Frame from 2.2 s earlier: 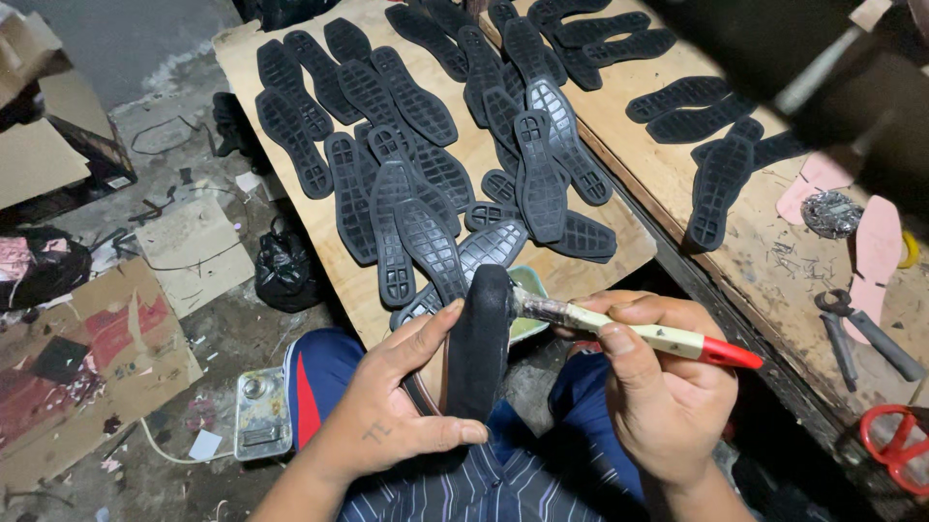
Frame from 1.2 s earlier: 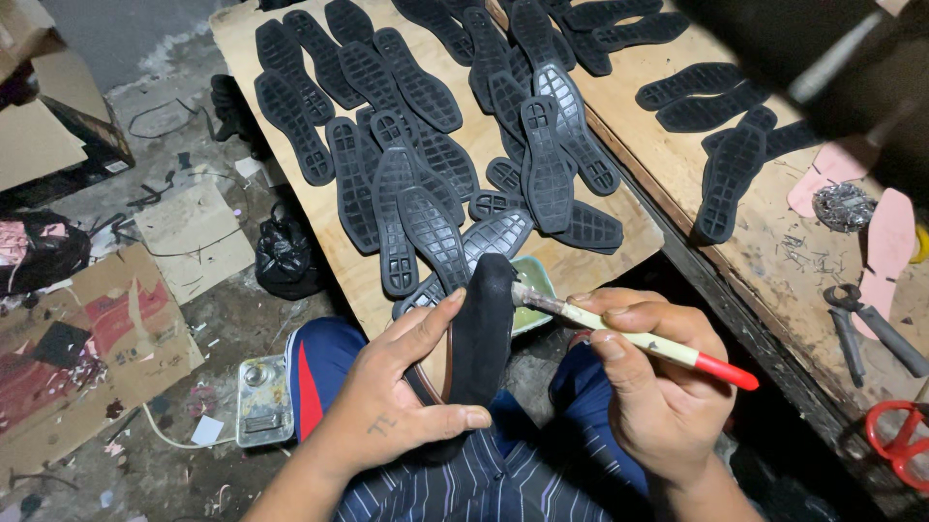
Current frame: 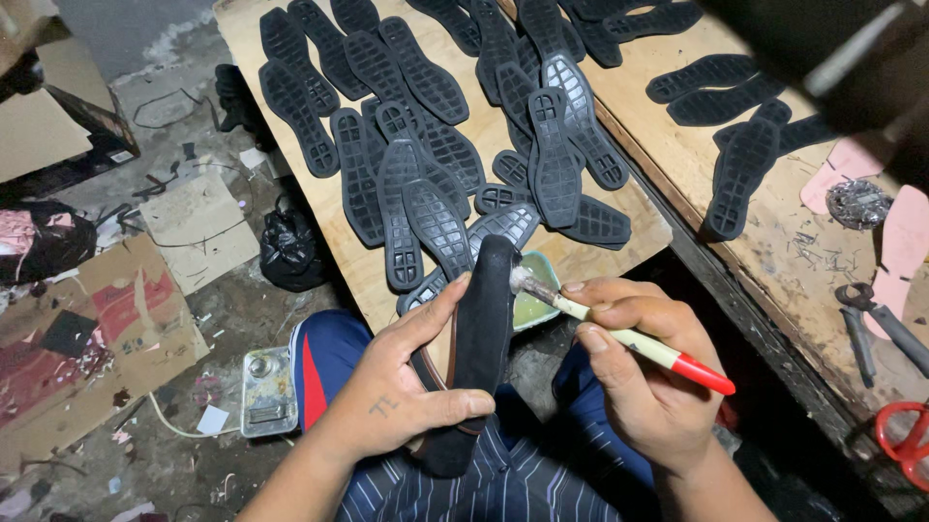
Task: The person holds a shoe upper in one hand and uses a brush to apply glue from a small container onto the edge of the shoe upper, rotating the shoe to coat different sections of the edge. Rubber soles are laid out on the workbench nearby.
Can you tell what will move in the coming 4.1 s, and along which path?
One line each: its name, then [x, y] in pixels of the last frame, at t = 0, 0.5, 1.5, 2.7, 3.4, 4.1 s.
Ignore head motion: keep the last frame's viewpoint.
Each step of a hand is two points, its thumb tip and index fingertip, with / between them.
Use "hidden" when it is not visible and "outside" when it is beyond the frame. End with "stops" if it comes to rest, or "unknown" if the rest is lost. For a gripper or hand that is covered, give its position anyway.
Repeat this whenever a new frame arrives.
cream glue brush with red tip: [623, 334] [613, 344] [610, 310] [614, 316] [635, 298] [610, 321]
left hand: [486, 407]/[466, 280] [484, 399]/[464, 273] [480, 354]/[465, 254] [489, 347]/[468, 253] [495, 371]/[480, 268] [485, 345]/[464, 257]
right hand: [593, 339]/[604, 314] [582, 348]/[593, 324] [587, 312]/[592, 299] [588, 324]/[596, 302] [600, 304]/[620, 282] [575, 329]/[592, 310]

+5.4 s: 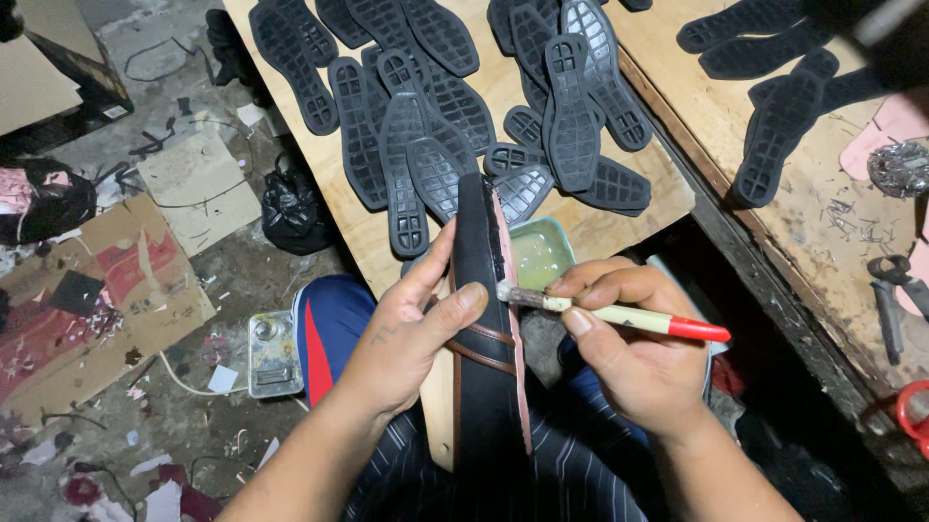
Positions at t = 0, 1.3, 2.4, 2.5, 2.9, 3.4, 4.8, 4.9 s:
black shoe upper with brown strap and pink insole: [482, 325] [403, 313] [471, 330] [469, 325] [468, 320] [468, 313] stops
cream glue brush with red tip: [613, 313] [581, 238] [628, 311] [618, 330] [613, 329] [614, 335] [599, 376] [607, 364]
left hand: [476, 292]/[466, 220] [343, 307]/[414, 298] [454, 351]/[457, 278] [452, 345]/[455, 275] [454, 341]/[457, 271] [457, 342]/[447, 266] [449, 322]/[440, 269] [449, 325]/[441, 268]
right hand: [576, 321]/[591, 306] [576, 244]/[583, 232] [612, 323]/[621, 300] [604, 342]/[609, 322] [602, 347]/[609, 322] [598, 349]/[608, 324] [573, 385]/[588, 363] [582, 369]/[601, 349]

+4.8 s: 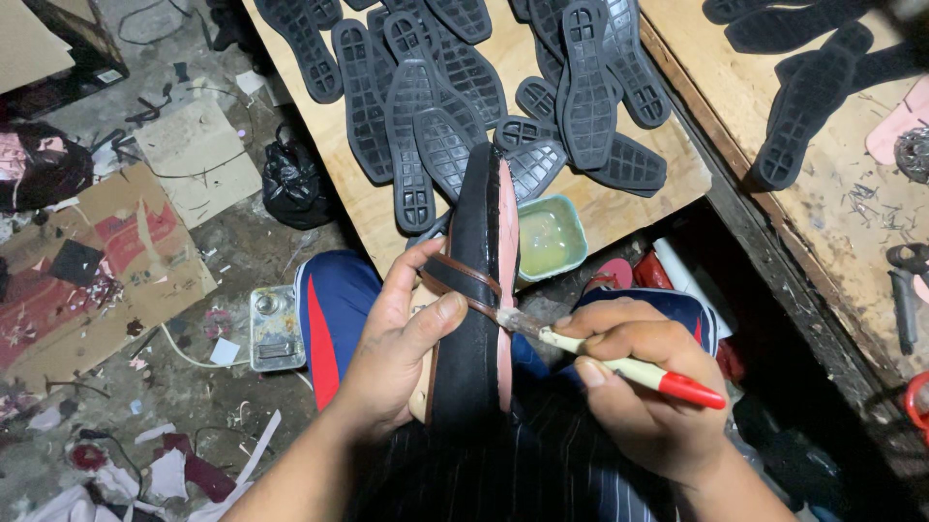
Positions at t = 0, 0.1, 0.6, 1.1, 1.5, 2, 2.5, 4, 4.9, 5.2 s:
black shoe upper with brown strap and pink insole: [472, 287] [475, 288] [473, 285] [483, 295] [482, 291] [437, 286] [411, 278] [487, 284] [484, 280] [480, 279]
cream glue brush with red tip: [610, 360] [619, 348] [605, 356] [635, 342] [627, 331] [593, 243] [592, 218] [639, 312] [628, 340] [620, 359]
left hand: [456, 301]/[447, 246] [456, 303]/[448, 245] [456, 292]/[454, 244] [454, 334]/[468, 247] [468, 336]/[459, 240] [375, 297]/[438, 275] [347, 308]/[417, 286] [449, 330]/[456, 257] [461, 315]/[462, 255] [457, 308]/[457, 253]
right hand: [582, 368]/[599, 346] [592, 352]/[613, 332] [579, 365]/[594, 342] [614, 346]/[632, 326] [612, 341]/[622, 314] [586, 246]/[599, 228] [587, 227]/[597, 210] [614, 320]/[631, 299] [593, 344]/[614, 320] [583, 358]/[600, 338]

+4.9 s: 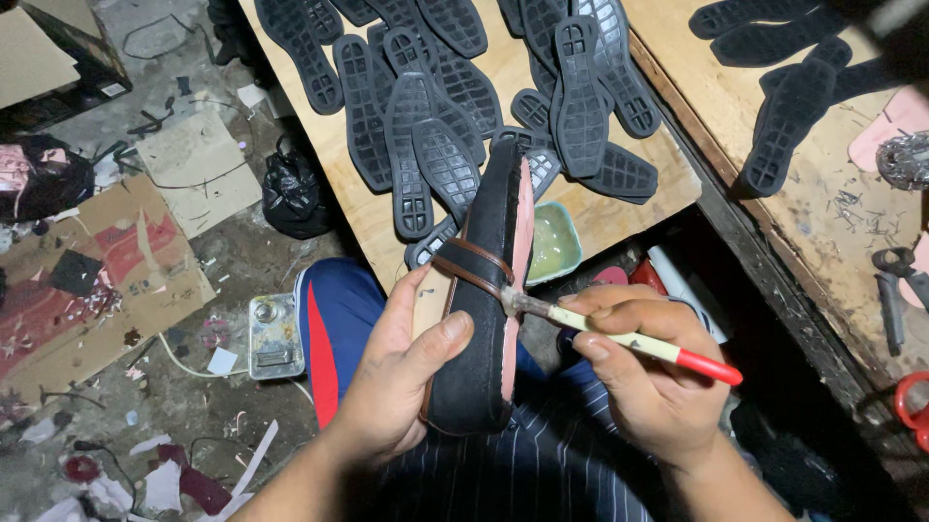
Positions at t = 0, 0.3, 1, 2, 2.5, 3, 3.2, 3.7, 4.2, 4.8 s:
black shoe upper with brown strap and pink insole: [480, 283] [477, 282] [476, 279] [482, 273] [472, 264] [474, 259] [474, 259] [466, 250] [469, 250] [481, 254]
cream glue brush with red tip: [620, 338] [612, 357] [587, 378] [620, 338] [599, 367] [621, 366] [592, 373] [600, 390] [614, 351] [624, 367]
left hand: [458, 316]/[459, 259] [454, 310]/[454, 257] [454, 313]/[451, 259] [458, 318]/[448, 247] [465, 317]/[439, 242] [464, 320]/[441, 238] [464, 315]/[441, 242] [463, 314]/[432, 235] [451, 312]/[436, 227] [467, 311]/[446, 234]
right hand: [586, 343]/[606, 319] [577, 357]/[593, 337] [549, 372]/[568, 352] [585, 341]/[614, 316] [563, 362]/[588, 341] [579, 361]/[602, 339] [556, 361]/[584, 342] [561, 380]/[578, 361] [590, 355]/[596, 331] [584, 356]/[607, 337]

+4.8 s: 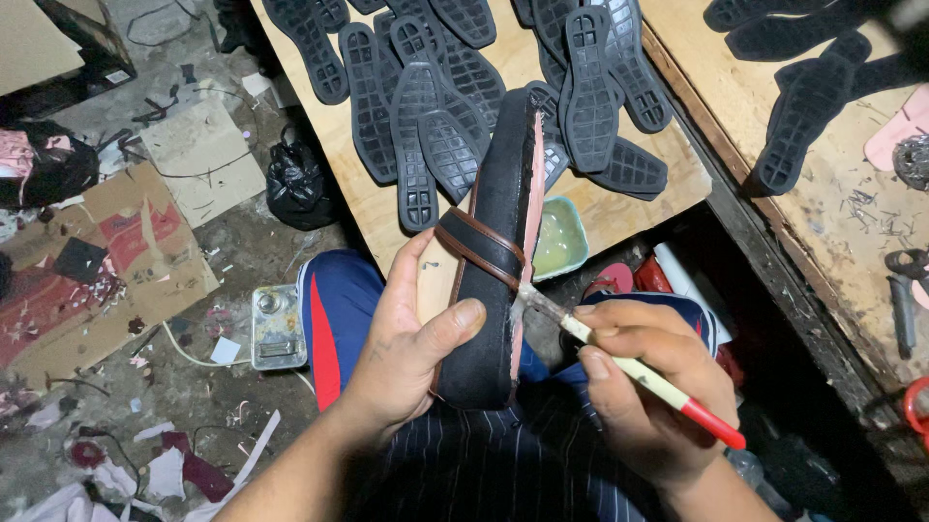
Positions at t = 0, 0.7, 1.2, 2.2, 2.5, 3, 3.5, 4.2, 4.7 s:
cream glue brush with red tip: [630, 367] [612, 375] [644, 369] [631, 394] [633, 362] [638, 368] [627, 362] [634, 366] [626, 365]
left hand: [471, 308]/[451, 229] [465, 297]/[444, 225] [477, 284]/[462, 214] [459, 261]/[454, 218] [468, 266]/[462, 224] [463, 250]/[470, 221] [469, 255]/[470, 222] [457, 250]/[487, 254] [464, 251]/[490, 251]
right hand: [589, 355]/[613, 336] [572, 370]/[585, 348] [603, 362]/[617, 342] [591, 389]/[605, 373] [596, 363]/[608, 338] [600, 370]/[615, 356] [591, 367]/[606, 344] [595, 369]/[611, 359] [585, 367]/[600, 350]

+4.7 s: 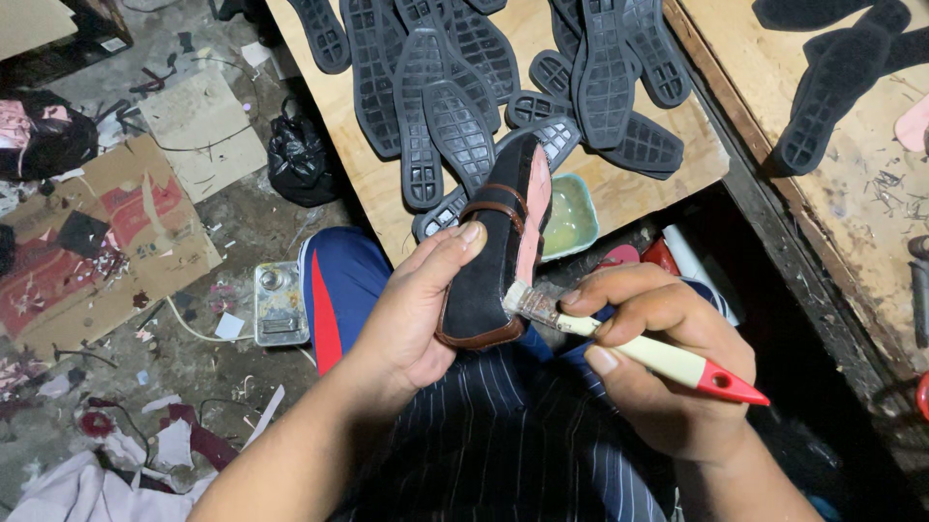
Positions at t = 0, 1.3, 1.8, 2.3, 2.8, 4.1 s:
black shoe upper with brown strap and pink insole: [496, 239] [501, 248] [505, 244] [481, 281] [472, 260] [466, 282]
cream glue brush with red tip: [636, 349] [639, 344] [627, 341] [774, 199] [683, 210] [660, 320]
left hand: [470, 230]/[496, 229] [463, 232]/[501, 233] [454, 230]/[500, 233] [391, 281]/[470, 229] [254, 257]/[423, 223] [492, 354]/[494, 240]
right hand: [593, 351]/[610, 334] [587, 348]/[617, 344] [584, 337]/[607, 331] [766, 209]/[772, 164] [693, 219]/[670, 178] [613, 322]/[622, 294]

